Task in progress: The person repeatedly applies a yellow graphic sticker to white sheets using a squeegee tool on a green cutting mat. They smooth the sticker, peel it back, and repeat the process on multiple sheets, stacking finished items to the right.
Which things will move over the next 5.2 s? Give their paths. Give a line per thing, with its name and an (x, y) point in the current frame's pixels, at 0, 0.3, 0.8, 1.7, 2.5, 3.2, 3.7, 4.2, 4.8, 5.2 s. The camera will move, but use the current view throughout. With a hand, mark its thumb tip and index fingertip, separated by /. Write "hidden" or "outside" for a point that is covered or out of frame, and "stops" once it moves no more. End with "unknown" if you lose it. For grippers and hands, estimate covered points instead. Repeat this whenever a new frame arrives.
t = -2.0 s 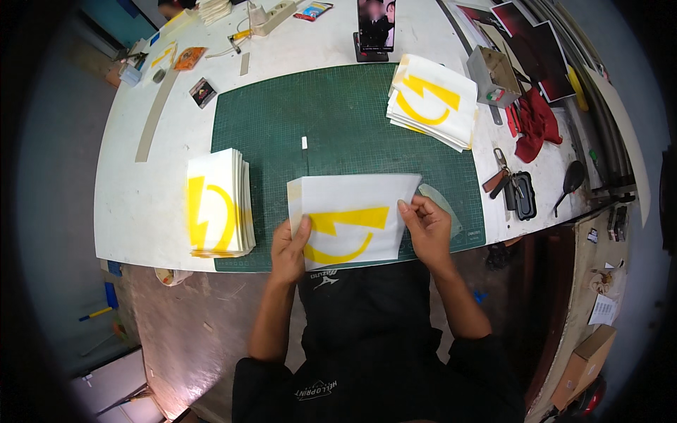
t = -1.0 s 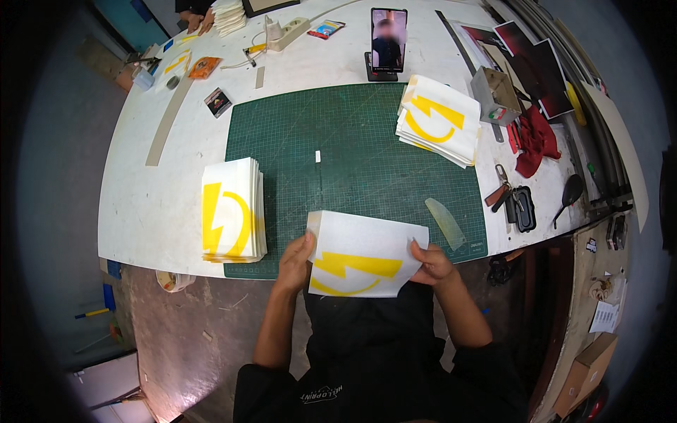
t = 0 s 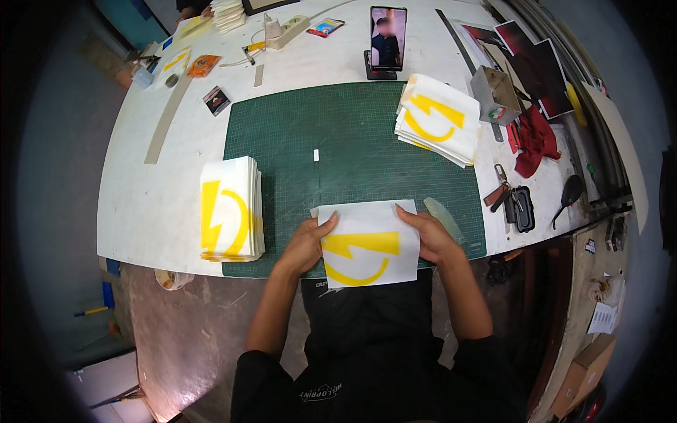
white sheet with yellow lightning logo: (368, 243) (369, 237) (369, 231) (364, 204) stops
left hand: (333, 215)/(347, 223) (321, 208)/(344, 211) (333, 214)/(348, 220) (354, 249)/(363, 231) (336, 273)/(321, 240) (343, 270)/(333, 245) (345, 267)/(337, 246) (340, 249)/(335, 237) (334, 254)/(331, 183) (331, 256)/(327, 171)
right hand: (399, 206)/(384, 220) (411, 232)/(392, 214) (409, 218)/(397, 221) (402, 226)/(411, 210) (371, 267)/(368, 246) (346, 263)/(341, 241) (341, 226)/(337, 194) (341, 213)/(339, 190) (340, 210)/(337, 181) (338, 208)/(336, 173)

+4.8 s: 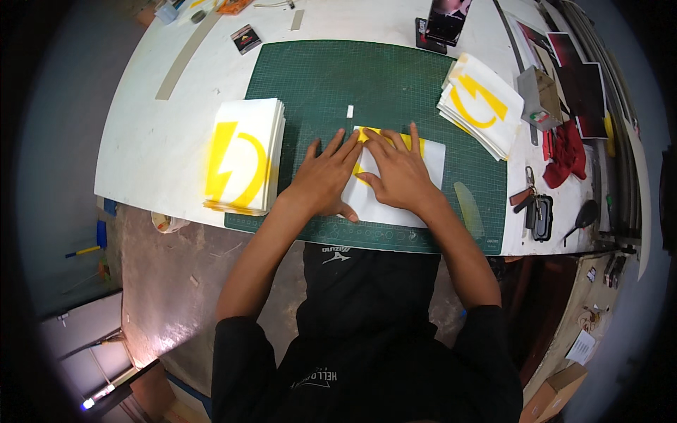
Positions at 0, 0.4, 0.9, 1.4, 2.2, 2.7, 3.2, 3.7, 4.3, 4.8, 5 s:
translucent yellowish plastic squeegee: (469, 208) (469, 208) (467, 216) (380, 231) (354, 246) (363, 165) (437, 135) (465, 165) (471, 182) stops
left hand: (348, 220)/(360, 144) (345, 222)/(358, 131) (360, 234)/(351, 144) (354, 239)/(351, 142) (369, 217)/(352, 143) (361, 229)/(347, 136) (362, 232)/(346, 136) (356, 227)/(350, 142) (369, 216)/(380, 199) stops
right hand: (364, 174)/(366, 143) (362, 172)/(368, 134) (466, 222)/(482, 219) (388, 250)/(394, 235) (373, 258)/(378, 242) (375, 178)/(375, 161) (426, 150)/(432, 136) (464, 174)/(475, 164) (418, 219)/(412, 203) (415, 216)/(410, 202) (417, 222)/(411, 210)

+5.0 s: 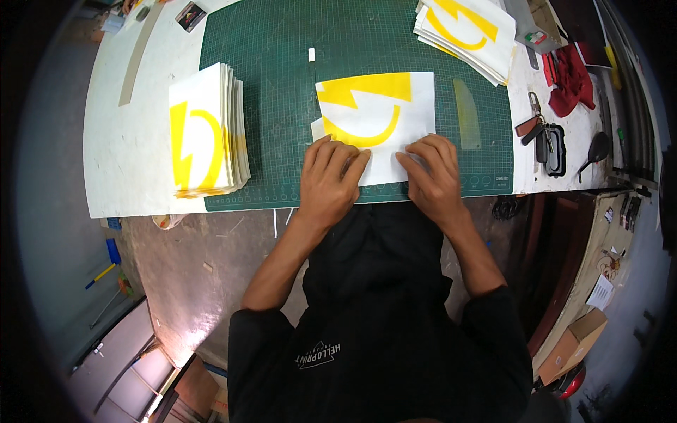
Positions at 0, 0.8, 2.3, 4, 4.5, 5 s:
white sheet with yellow lightning logo: (377, 129) (380, 142) stops
left hand: (351, 166)/(367, 149) (359, 195)/(364, 169) (358, 196)/(363, 171) (348, 179)/(358, 162) (341, 176)/(359, 160) (328, 175)/(335, 160)
right hand: (412, 165)/(402, 152) (400, 194)/(400, 171) (401, 196)/(400, 176) (397, 181)/(389, 166) (398, 182)/(384, 162) (412, 177)/(409, 161)

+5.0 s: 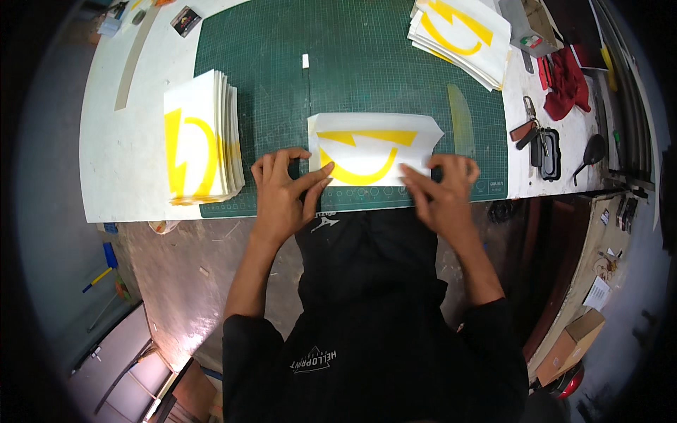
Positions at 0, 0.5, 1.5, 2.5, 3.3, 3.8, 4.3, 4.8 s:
white sheet with yellow lightning logo: (371, 149) (371, 149) (370, 149) (376, 148) (383, 143) (386, 142) (373, 133) (371, 132)
translucent yellowish plastic squeegee: (461, 119) (461, 119) (461, 119) (410, 147) (370, 115) (381, 222) (380, 187) (379, 178)
left hand: (321, 182)/(328, 167) (340, 198)/(369, 173) (370, 169)/(348, 122) (382, 176)/(342, 126) (355, 88)/(381, 98) (376, 155)/(381, 119) (370, 156)/(371, 124) (363, 163)/(370, 132)
right hand: (406, 183)/(402, 167) (427, 181)/(426, 162) (380, 157)/(386, 119) (423, 160)/(428, 146) (388, 135)/(377, 127) (410, 227)/(398, 219) (403, 192)/(393, 180) (398, 184)/(392, 168)

